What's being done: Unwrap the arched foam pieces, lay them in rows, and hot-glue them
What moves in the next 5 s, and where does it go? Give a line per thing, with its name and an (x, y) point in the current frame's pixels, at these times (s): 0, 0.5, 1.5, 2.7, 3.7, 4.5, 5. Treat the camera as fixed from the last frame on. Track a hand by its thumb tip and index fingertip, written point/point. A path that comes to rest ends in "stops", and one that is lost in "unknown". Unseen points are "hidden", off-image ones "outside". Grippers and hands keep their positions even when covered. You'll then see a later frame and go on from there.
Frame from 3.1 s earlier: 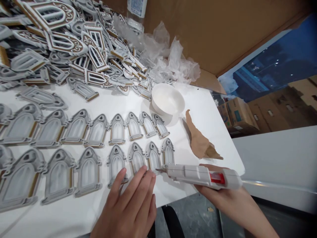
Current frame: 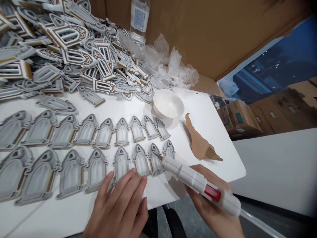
white hot glue gun: (197, 182) (192, 185) (181, 191) (175, 188) (176, 189) (163, 197) (173, 190)

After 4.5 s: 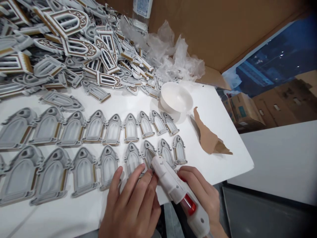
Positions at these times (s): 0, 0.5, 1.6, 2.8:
white hot glue gun: (177, 192) (187, 186) (191, 174) hidden
right hand: (181, 182)/(176, 179) (181, 180)/(177, 176) (180, 172)/(181, 177) unknown

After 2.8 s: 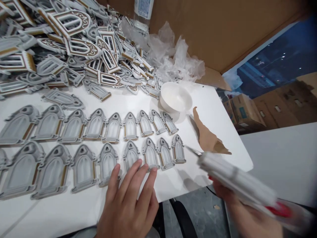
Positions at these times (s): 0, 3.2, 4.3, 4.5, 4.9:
white hot glue gun: hidden (224, 184) (173, 193) (169, 191) (163, 186)
left hand: (153, 187)/(157, 171) (145, 193)/(149, 180) (129, 195)/(135, 181) stops

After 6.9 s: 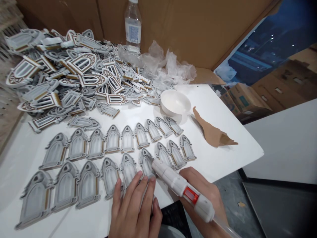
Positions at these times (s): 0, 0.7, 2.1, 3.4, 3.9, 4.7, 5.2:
white hot glue gun: (180, 187) (195, 178) (193, 180) hidden (210, 195) (217, 175) (218, 177)
left hand: (153, 196)/(155, 183) (153, 196)/(155, 182) (149, 198)/(152, 185) (149, 197)/(151, 186) (150, 197)/(153, 185) (127, 207)/(136, 199) (127, 210)/(133, 195)
right hand: (178, 186)/(179, 188) (180, 177)/(183, 186) (189, 186)/(187, 178) unknown

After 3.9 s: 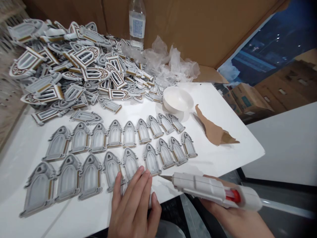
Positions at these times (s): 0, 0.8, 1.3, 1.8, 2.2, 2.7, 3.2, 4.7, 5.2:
white hot glue gun: (211, 190) (219, 171) (219, 173) (184, 191) (167, 187) (162, 184) stops
left hand: (151, 191)/(154, 180) (128, 200)/(138, 192) (129, 203)/(135, 188) (132, 203)/(137, 188) (132, 205)/(136, 187) (132, 205)/(136, 186) stops
right hand: (200, 193)/(198, 191) (201, 174)/(202, 190) (199, 175)/(191, 180) (170, 193)/(171, 205) (163, 191)/(170, 204) (161, 190)/(166, 199) (159, 190)/(166, 199) (159, 190)/(161, 195) (157, 189)/(160, 193)

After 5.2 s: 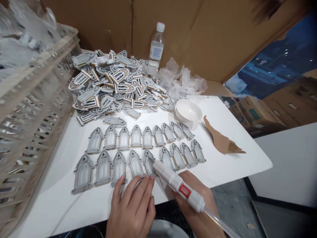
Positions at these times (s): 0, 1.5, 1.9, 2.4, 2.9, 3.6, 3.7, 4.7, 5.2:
white hot glue gun: (176, 183) (219, 185) (194, 177) (189, 175) (189, 174) (189, 174) (190, 176) (237, 183) (189, 176)
left hand: (154, 195)/(156, 178) (152, 196)/(155, 183) (150, 196)/(154, 183) (151, 196)/(154, 183) (153, 195)/(156, 182) (152, 196)/(157, 183) (152, 196)/(157, 183) (150, 199)/(155, 189) (142, 198)/(145, 182)
right hand: (172, 185)/(174, 190) (200, 183)/(201, 185) (191, 183)/(186, 179) (189, 182)/(182, 179) (191, 182)/(185, 181) (191, 182)/(187, 183) (191, 184)/(187, 184) (213, 185)/(218, 203) (177, 175)/(177, 181)

